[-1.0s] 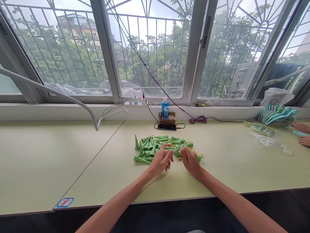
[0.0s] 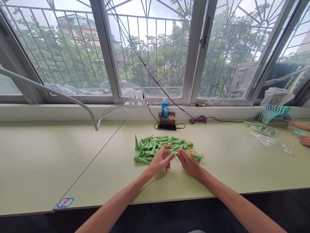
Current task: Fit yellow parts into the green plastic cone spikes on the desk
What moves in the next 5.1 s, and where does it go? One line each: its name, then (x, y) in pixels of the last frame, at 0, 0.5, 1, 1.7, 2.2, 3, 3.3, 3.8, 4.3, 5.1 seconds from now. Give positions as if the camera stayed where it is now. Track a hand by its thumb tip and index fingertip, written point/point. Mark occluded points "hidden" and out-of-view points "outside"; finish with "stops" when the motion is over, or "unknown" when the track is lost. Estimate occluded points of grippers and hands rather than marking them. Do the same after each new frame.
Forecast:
green plastic cone spike: (140, 159) (140, 159) (140, 159) (140, 159) (140, 159) (140, 159) (140, 159) (140, 159) (140, 163) (138, 173)
left hand: (174, 153)/(172, 150) (175, 160)/(172, 147) (175, 160)/(174, 149) (174, 155)/(173, 148) (171, 147)/(177, 152) (177, 159)/(176, 151) (176, 163)/(177, 149) (175, 157)/(174, 145) (171, 147)/(172, 155) (172, 149)/(173, 153)

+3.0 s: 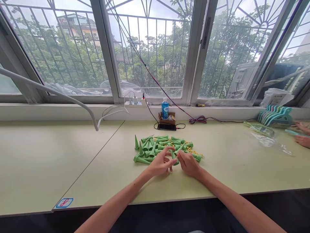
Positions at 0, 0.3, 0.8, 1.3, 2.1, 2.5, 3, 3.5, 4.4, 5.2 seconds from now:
green plastic cone spike: (174, 158) (173, 157) (176, 150) (173, 156) stops
green plastic cone spike: (140, 160) (140, 160) (140, 160) (139, 163) (137, 173) stops
left hand: (177, 159)/(176, 151) (176, 163)/(177, 149) (175, 157)/(174, 145) (171, 147)/(171, 155) (172, 149)/(173, 153) (177, 160)/(174, 148) (176, 162)/(175, 147) (176, 161)/(175, 149) (169, 148)/(176, 151) (174, 151)/(176, 157)

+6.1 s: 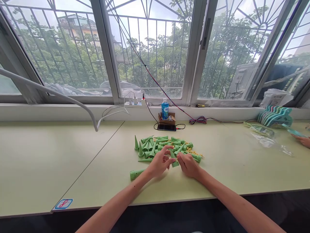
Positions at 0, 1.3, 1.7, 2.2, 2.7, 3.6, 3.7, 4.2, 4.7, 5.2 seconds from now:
left hand: (176, 158)/(174, 150) (169, 146)/(169, 157) (172, 148)/(174, 157) (175, 155)/(174, 154) (177, 160)/(173, 150) (177, 161)/(173, 149) (177, 161)/(173, 149) (175, 161)/(173, 149) (175, 161)/(173, 148) (177, 163)/(175, 151)

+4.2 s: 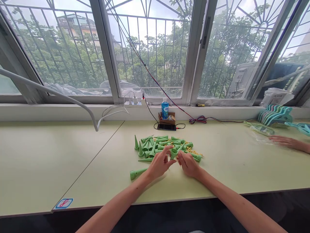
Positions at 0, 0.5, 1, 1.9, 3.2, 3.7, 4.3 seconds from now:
green plastic cone spike: (173, 154) (173, 154) (173, 156) (171, 158) (169, 161) stops
left hand: (175, 161)/(173, 148) (175, 161)/(173, 148) (176, 163)/(175, 151) (174, 162)/(173, 156) (164, 160)/(171, 153) (169, 156)/(171, 147) (167, 155)/(168, 155)
right hand: (179, 155)/(179, 162) (179, 156)/(180, 163) (178, 158)/(179, 164) (177, 159)/(178, 166) (174, 160)/(178, 168) stops

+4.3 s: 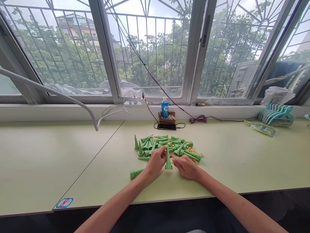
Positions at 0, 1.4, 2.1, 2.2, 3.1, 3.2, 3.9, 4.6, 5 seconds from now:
green plastic cone spike: (168, 161) (172, 154) (174, 154) (175, 155) (175, 156) (175, 156) (175, 156) (175, 154) (175, 153)
small yellow plastic part: (171, 157) (174, 153) hidden hidden (177, 154) (177, 154) (178, 154) hidden hidden
left hand: (167, 155)/(168, 154) (170, 153)/(177, 152) (173, 153)/(174, 153) (174, 154)/(174, 154) (179, 161)/(172, 161) (179, 162)/(172, 161) (178, 165)/(172, 160) (177, 162)/(174, 158) (174, 160)/(173, 158)
right hand: (174, 161)/(176, 168) (176, 153)/(178, 160) (177, 152)/(178, 159) (177, 152)/(179, 159) (179, 151)/(181, 158) stops

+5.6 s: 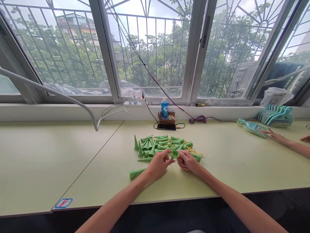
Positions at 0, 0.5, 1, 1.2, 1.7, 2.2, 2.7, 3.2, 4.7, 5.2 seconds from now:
green plastic cone spike: (175, 154) (174, 156) (173, 158) (173, 159) (173, 160) (173, 161) (175, 154) (174, 154) (175, 157) (176, 157)
left hand: (174, 160)/(174, 155) (175, 159)/(174, 158) (172, 158)/(174, 156) (172, 152)/(174, 153) (172, 154)/(173, 151) (173, 158)/(176, 155) (172, 157)/(177, 151) (171, 149)/(173, 164) (177, 160)/(171, 165) (174, 159)/(178, 159)

